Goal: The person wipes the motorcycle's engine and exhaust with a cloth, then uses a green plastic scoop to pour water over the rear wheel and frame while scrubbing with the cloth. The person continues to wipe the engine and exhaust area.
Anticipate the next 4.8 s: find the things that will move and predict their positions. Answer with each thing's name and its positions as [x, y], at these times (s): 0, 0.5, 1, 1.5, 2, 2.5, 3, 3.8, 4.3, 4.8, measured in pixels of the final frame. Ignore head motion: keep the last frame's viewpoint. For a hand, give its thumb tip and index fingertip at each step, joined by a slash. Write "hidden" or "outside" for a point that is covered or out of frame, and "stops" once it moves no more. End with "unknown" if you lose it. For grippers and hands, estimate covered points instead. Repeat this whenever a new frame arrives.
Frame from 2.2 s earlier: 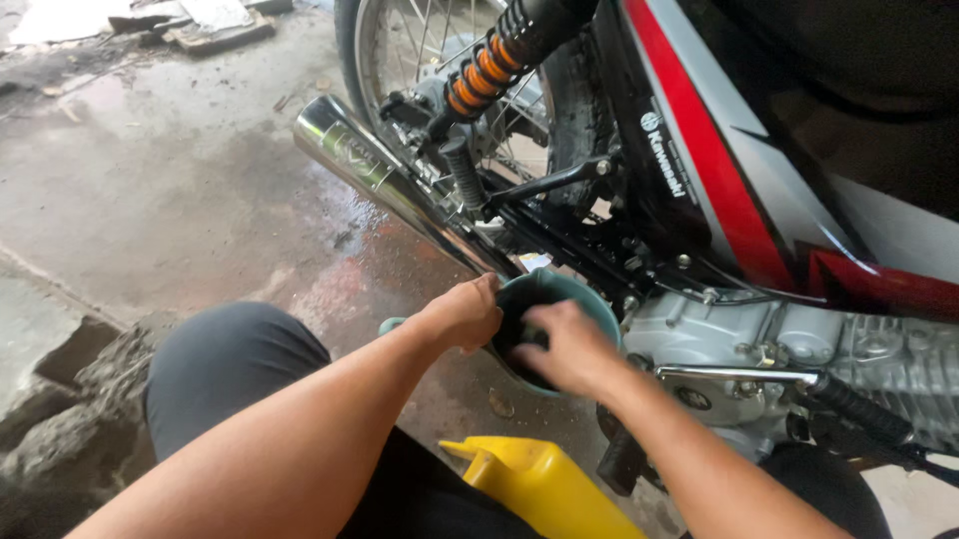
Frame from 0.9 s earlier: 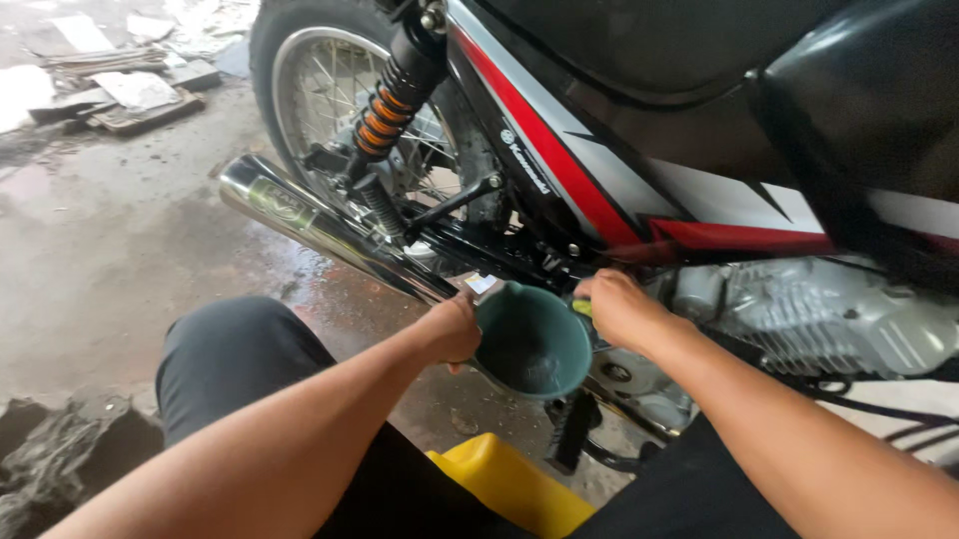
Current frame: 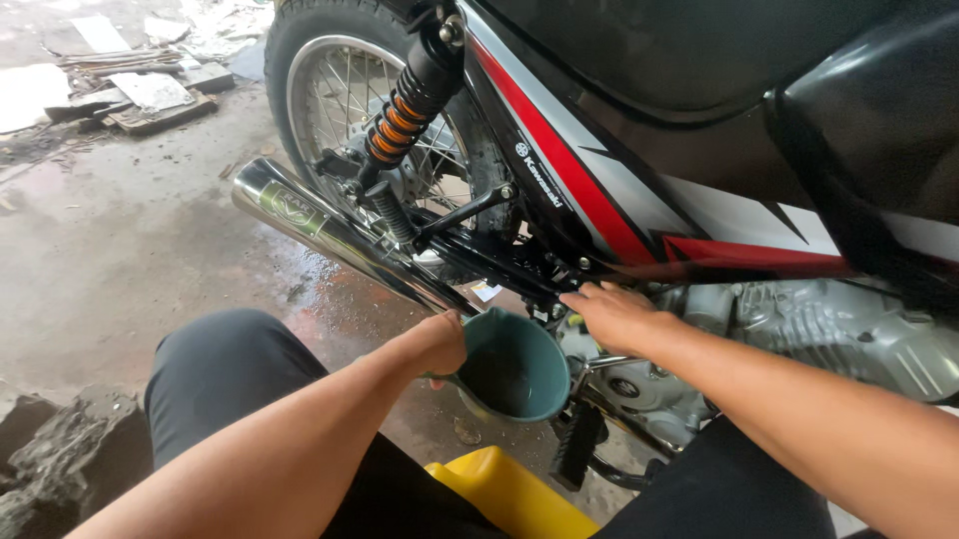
green plastic scoop: [511, 365] [494, 371] [495, 372] [523, 385] [513, 374] [495, 357] [493, 360] [497, 361] [497, 375] [507, 385]
gray and yellow-green cloth: [584, 298] [572, 300] [562, 305] [514, 390] [493, 390] [487, 365] [493, 280] [532, 297] [499, 361] [505, 390]
left hand: [440, 378]/[443, 359] [432, 379]/[437, 361] [424, 378]/[432, 358] [472, 372]/[460, 348] [461, 365]/[448, 348] [442, 361]/[435, 344] [440, 388]/[416, 333] [440, 373]/[429, 345] [437, 386]/[432, 361] [447, 368]/[442, 339]
right hand: [597, 318]/[567, 297] [593, 306]/[580, 276] [574, 306]/[563, 288] [525, 374]/[523, 343] [514, 395]/[492, 366] [497, 378]/[487, 360] [504, 299]/[492, 263] [540, 307]/[529, 288] [504, 333]/[504, 347] [501, 369]/[498, 343]

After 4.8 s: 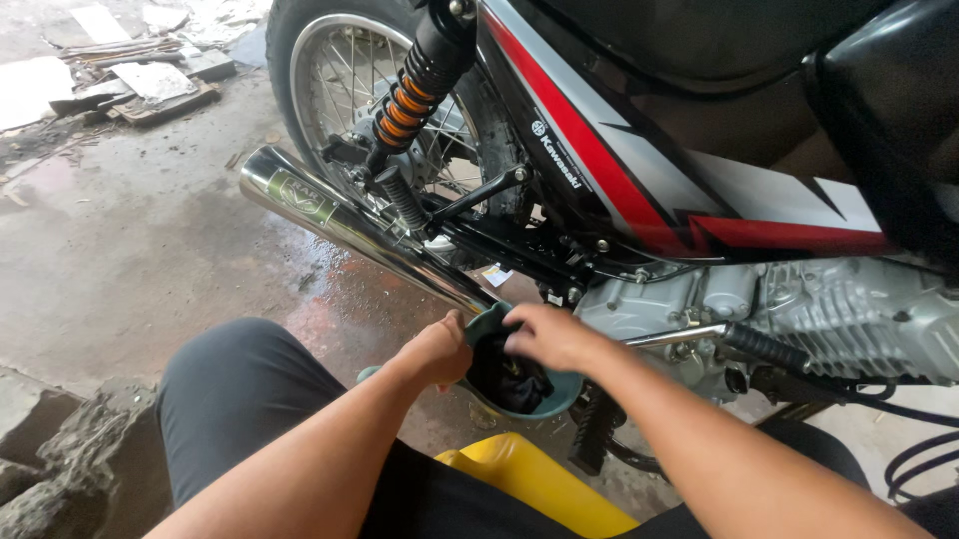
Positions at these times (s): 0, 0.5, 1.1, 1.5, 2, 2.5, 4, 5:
green plastic scoop: [518, 368] [516, 347] [519, 355] [525, 380] [528, 382] [530, 381] [507, 366] [508, 367]
gray and yellow-green cloth: [517, 374] [506, 370] [502, 358] [529, 356] [526, 345] [524, 349] [571, 344] [572, 348]
left hand: [458, 354]/[451, 324] [463, 348]/[460, 326] [464, 355]/[463, 331] [472, 350]/[472, 335] [473, 355]/[475, 331] [475, 353]/[476, 333] [444, 357]/[429, 330] [447, 356]/[435, 335]
right hand: [513, 353]/[509, 326] [511, 366]/[515, 349] [496, 378]/[499, 361] [505, 340]/[511, 353] [508, 347]/[509, 351] [508, 355]/[512, 347] [585, 343]/[563, 333] [585, 347]/[580, 344]

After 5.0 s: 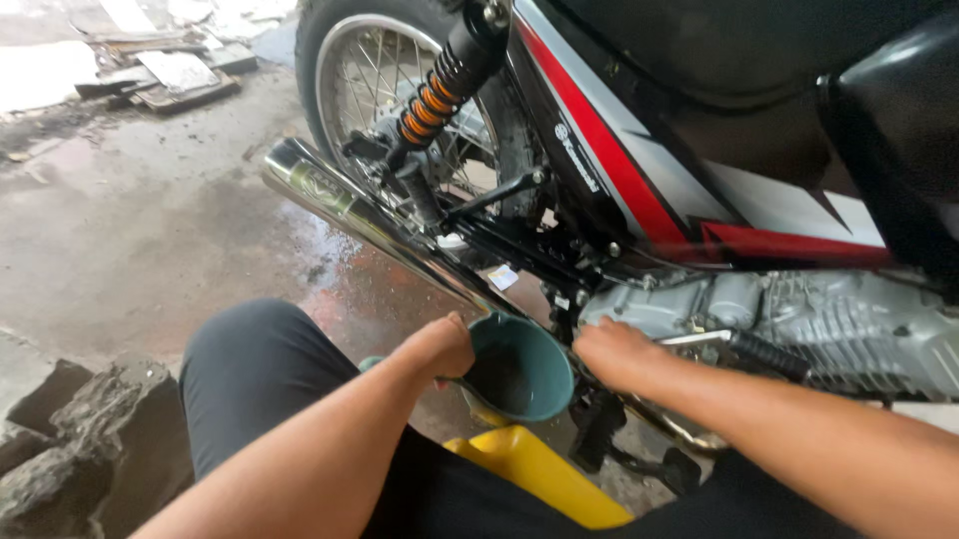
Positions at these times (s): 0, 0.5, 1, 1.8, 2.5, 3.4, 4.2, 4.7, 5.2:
green plastic scoop: [515, 368] [513, 365] [510, 369] [511, 360] [512, 370] [515, 343] [521, 348] [515, 374] [518, 375]
gray and yellow-green cloth: [580, 353] [580, 355] [577, 351] [596, 332] [604, 350] [506, 355] [489, 379] [511, 363] [526, 320]
left hand: [457, 354]/[445, 332] [455, 354]/[444, 333] [455, 356]/[442, 332] [453, 359]/[442, 332] [452, 361]/[442, 332] [468, 336]/[463, 319] [459, 361]/[459, 320] [454, 371]/[456, 328] [456, 358]/[457, 327]
right hand: [593, 352]/[588, 349] [585, 356]/[575, 347] [586, 340]/[571, 336] [609, 379]/[604, 374] [618, 383]/[606, 380] [526, 400]/[500, 358] [483, 389]/[484, 382] [499, 363]/[492, 359] [500, 304]/[515, 333]

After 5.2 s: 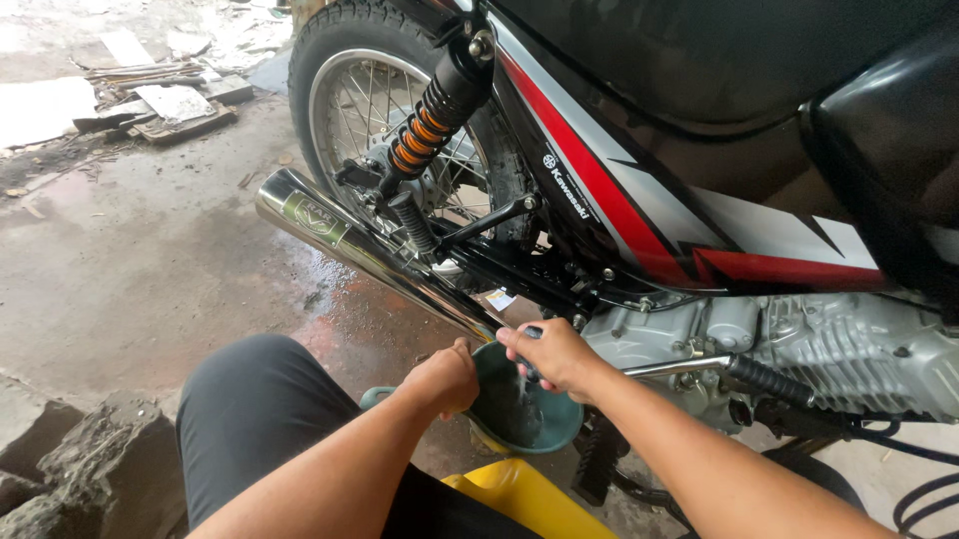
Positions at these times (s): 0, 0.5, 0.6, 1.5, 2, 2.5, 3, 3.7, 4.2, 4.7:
green plastic scoop: [520, 403] [519, 402] [520, 401] [518, 405] [517, 404] [507, 390] [429, 340] [395, 305] [392, 315] [394, 317]
gray and yellow-green cloth: [526, 347] [530, 350] [531, 350] [519, 363] [537, 356] [527, 345] [445, 283] [318, 180] [302, 187] [295, 195]
left hand: [456, 387]/[457, 355] [455, 387]/[453, 345] [455, 388]/[454, 349] [455, 389]/[455, 345] [447, 413]/[450, 342] [447, 371]/[449, 338] [350, 326]/[346, 311] [334, 291]/[342, 291] [317, 304]/[322, 290] [329, 302]/[332, 309]
right hand: [500, 332]/[516, 360] [510, 321]/[519, 353] [510, 320]/[519, 353] [519, 327]/[505, 338] [550, 332]/[524, 341] [524, 341]/[510, 335] [460, 265]/[444, 263] [337, 200]/[313, 187] [323, 227]/[294, 196] [323, 233]/[288, 220]

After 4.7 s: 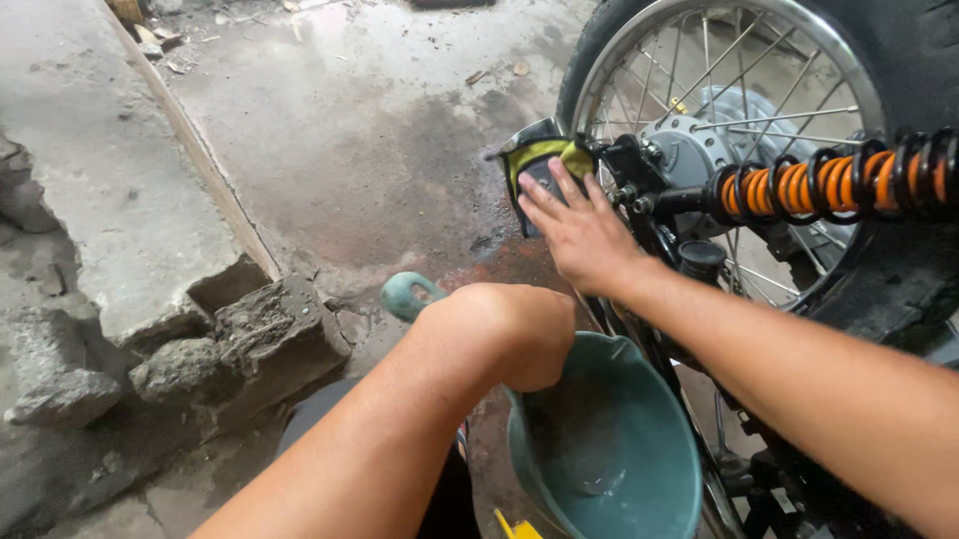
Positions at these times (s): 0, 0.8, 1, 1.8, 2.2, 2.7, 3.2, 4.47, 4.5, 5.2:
green plastic scoop: [602, 437] [617, 458] [614, 461] [626, 485] [621, 488] [593, 480] [600, 471] [581, 466] [581, 471] [600, 476]
gray and yellow-green cloth: [545, 168] [597, 205] [599, 180] [531, 240] [576, 275] [629, 289] [652, 341] [711, 470] [687, 468] [673, 434]
left hand: [530, 360]/[524, 361] [545, 380]/[538, 385] [548, 379]/[544, 381] [568, 398]/[562, 397] [557, 398]/[547, 396] [531, 402]/[511, 397] [528, 401]/[496, 403] [529, 404]/[495, 399] [527, 404]/[492, 398] [538, 401]/[511, 396]
right hand: [549, 230]/[519, 194] [581, 201]/[602, 207] [589, 226]/[600, 193] [567, 291]/[552, 280] [572, 350]/[533, 311] [604, 340]/[620, 284] [610, 369]/[659, 321] [705, 513]/[712, 489] [702, 515]/[710, 486] [645, 440]/[692, 422]

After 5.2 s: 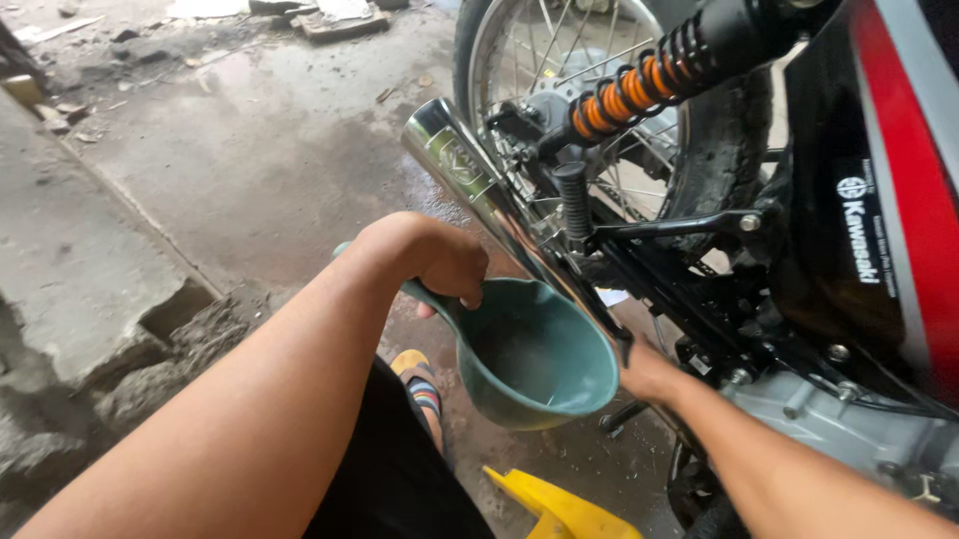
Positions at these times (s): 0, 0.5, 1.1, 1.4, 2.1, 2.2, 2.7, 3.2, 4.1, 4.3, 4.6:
green plastic scoop: [532, 349] [530, 346] [535, 346] [535, 345] [531, 351] [532, 354] [533, 355] [600, 396] [604, 401] [598, 415] [595, 422]
gray and yellow-green cloth: [623, 344] [604, 312] [645, 337] [637, 355] [633, 367] [629, 358] [635, 375] [678, 483] [775, 507] [782, 443] [762, 424]
left hand: [467, 301]/[448, 308] [466, 299]/[446, 304] [473, 298]/[450, 307] [470, 297]/[449, 307] [469, 304]/[446, 310] [471, 305]/[451, 310] [473, 315]/[458, 316] [553, 337]/[555, 322] [562, 353]/[561, 333] [559, 361]/[560, 340] [557, 369]/[556, 347]
right hand: [600, 354]/[639, 331] [576, 334]/[610, 291] [647, 346]/[644, 331] [640, 380]/[645, 324] [640, 378]/[639, 337] [626, 371]/[637, 335] [652, 404]/[658, 357] [701, 471]/[683, 454] outside/[796, 494] [743, 476]/[730, 457] [724, 487]/[726, 483]

